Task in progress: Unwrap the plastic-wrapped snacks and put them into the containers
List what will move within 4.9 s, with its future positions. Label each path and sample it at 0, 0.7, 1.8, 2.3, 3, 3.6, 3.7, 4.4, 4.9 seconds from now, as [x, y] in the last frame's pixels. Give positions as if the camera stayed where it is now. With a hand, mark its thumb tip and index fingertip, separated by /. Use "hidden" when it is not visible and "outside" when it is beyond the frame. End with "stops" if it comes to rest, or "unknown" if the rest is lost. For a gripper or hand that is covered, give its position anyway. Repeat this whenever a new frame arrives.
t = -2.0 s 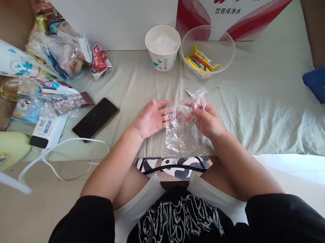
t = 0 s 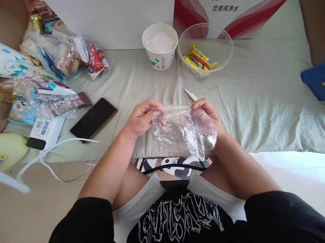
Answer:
clear plastic wrap: [183, 128] [175, 112] [177, 115] [183, 105] [183, 113] [160, 49] [165, 49] [242, 48] hidden
white paper cup with teal print: [160, 47] [160, 47] [160, 47] [160, 47] [160, 47] [160, 47] [164, 48] [243, 54] [304, 31]
left hand: [165, 110]/[159, 114] [168, 113]/[161, 93] [167, 117]/[165, 108] [180, 119]/[176, 101] [173, 103]/[171, 112] [153, 105]/[154, 115] [152, 105]/[152, 116] [169, 104]/[166, 114] [284, 72]/[275, 77]
right hand: [191, 108]/[193, 111] [184, 112]/[196, 88] [187, 112]/[193, 106] [189, 113]/[193, 116] [183, 114]/[191, 115] [150, 52]/[153, 53] unknown

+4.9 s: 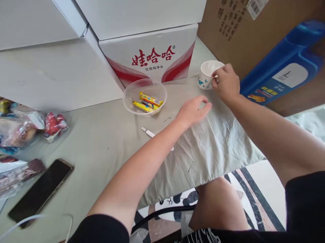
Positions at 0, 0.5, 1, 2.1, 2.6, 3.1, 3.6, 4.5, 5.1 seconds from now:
white paper cup with teal print: [210, 75] [196, 45] [196, 45] [196, 45] [196, 45] [196, 45] [196, 45] [201, 64] [204, 73]
white paper cup with teal print: hidden hidden hidden outside [120, 120] [107, 124] [106, 117] stops
left hand: [210, 103]/[207, 107] [194, 97]/[193, 103] [163, 136]/[164, 141] [93, 189]/[100, 186] [109, 169]/[111, 176] [112, 166]/[115, 172] [110, 165]/[113, 172] [116, 158]/[119, 164] [195, 111]/[194, 116]
right hand: [213, 81]/[210, 79] [200, 87]/[196, 72] [194, 106]/[187, 95] outside [112, 140]/[112, 137] [73, 153]/[62, 150] [174, 112]/[171, 107] unknown

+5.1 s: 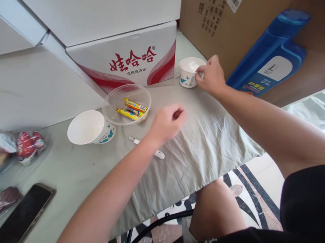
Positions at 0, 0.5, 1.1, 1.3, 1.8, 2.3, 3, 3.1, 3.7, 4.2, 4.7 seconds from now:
white paper cup with teal print: [191, 72] [183, 51] hidden hidden hidden hidden hidden hidden hidden hidden hidden
pink snack packet: hidden hidden hidden hidden outside [38, 204] [115, 185] [112, 180] [90, 173] [102, 170] [84, 169]
clear plastic wrap: hidden hidden hidden hidden outside [27, 213] [111, 192] [107, 186] [85, 176] [98, 173] [80, 172]
white utility knife: [150, 149] [150, 149] [150, 149] [150, 149] [150, 149] [150, 149] [150, 149] [150, 149] [148, 149] [124, 175] [141, 155]
left hand: [183, 115]/[183, 121] [184, 100]/[189, 98] [120, 189]/[123, 187] [9, 240]/[24, 238] outside [2, 236]/[44, 207] [108, 199]/[113, 167] [96, 196]/[104, 165] [90, 178]/[80, 165] [104, 178]/[94, 159] [82, 180]/[75, 163]
right hand: [198, 75]/[194, 74] [193, 73]/[189, 64] [136, 139]/[128, 133] [61, 171]/[53, 169] outside/[2, 171] [67, 198]/[71, 189] [120, 188]/[121, 165] [118, 181]/[126, 161] [148, 156]/[150, 149] [124, 182]/[124, 175] [143, 162]/[144, 157]

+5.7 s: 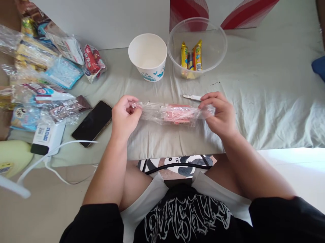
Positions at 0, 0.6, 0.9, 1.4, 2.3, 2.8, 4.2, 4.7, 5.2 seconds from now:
pink snack packet: [178, 113] [174, 115] [174, 115] [172, 116] [188, 112] [236, 30] [206, 51] stops
clear plastic wrap: [168, 113] [172, 122] [175, 128] [172, 133] [168, 128] [174, 129] [175, 104] [183, 114] [183, 127]
left hand: [139, 109]/[139, 102] [159, 128]/[160, 133] [162, 146]/[164, 147] [155, 110]/[154, 114] [144, 101]/[143, 106] [145, 99]/[146, 107] [164, 125]/[165, 116] [173, 152]/[176, 130] [153, 127]/[156, 128]
right hand: [201, 108]/[196, 109] [199, 128]/[194, 131] [192, 136]/[193, 141] [182, 125]/[176, 118] [189, 115]/[180, 104] [242, 17]/[230, 47] [200, 101]/[205, 102] [205, 111]/[208, 110] [201, 126]/[200, 130]

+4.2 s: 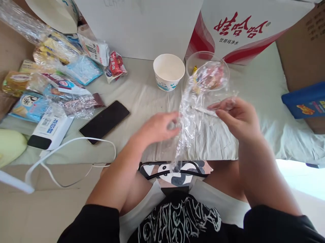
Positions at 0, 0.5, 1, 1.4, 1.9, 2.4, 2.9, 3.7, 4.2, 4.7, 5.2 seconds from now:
clear plastic wrap: [192, 111] [192, 122] [195, 131] [189, 125] [175, 126] [174, 127] [179, 129] [198, 128] [202, 124] [209, 133] [200, 131]
left hand: [178, 128]/[179, 121] [182, 155]/[186, 135] [167, 129]/[169, 131] [158, 115]/[157, 117] [154, 104]/[146, 105] [154, 112]/[153, 108] [158, 106]/[157, 100] [178, 93]/[176, 96] [193, 119]/[190, 113] [191, 124]/[187, 126] [188, 117]/[183, 121]
right hand: [213, 112]/[216, 113] [210, 121]/[213, 120] [209, 132]/[208, 136] [208, 135]/[211, 123] [208, 131]/[200, 139] [200, 137]/[201, 132] [199, 139]/[202, 132] [203, 125]/[202, 127] [208, 117]/[203, 115] [213, 123]/[211, 133] [213, 121]/[205, 127]

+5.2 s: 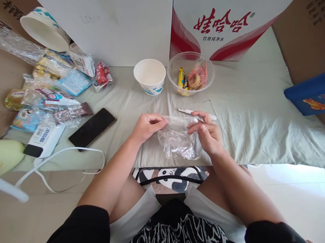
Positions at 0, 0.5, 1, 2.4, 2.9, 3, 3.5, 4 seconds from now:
clear plastic wrap: [180, 136] [178, 129] [182, 124] [173, 131] [174, 132] [174, 128] [179, 121] [180, 128]
left hand: [169, 122]/[165, 126] [163, 120]/[168, 109] [171, 124]/[167, 121] [165, 126]/[168, 123] [161, 129]/[160, 128] [162, 130]/[162, 124] [179, 128]/[177, 117] [171, 122]/[174, 126]
right hand: [194, 125]/[190, 131] [185, 125]/[190, 113] [190, 120]/[195, 113] [181, 127]/[183, 129] [189, 124]/[188, 129] [184, 126]/[187, 120] [176, 131]/[181, 135] [179, 129]/[184, 130]

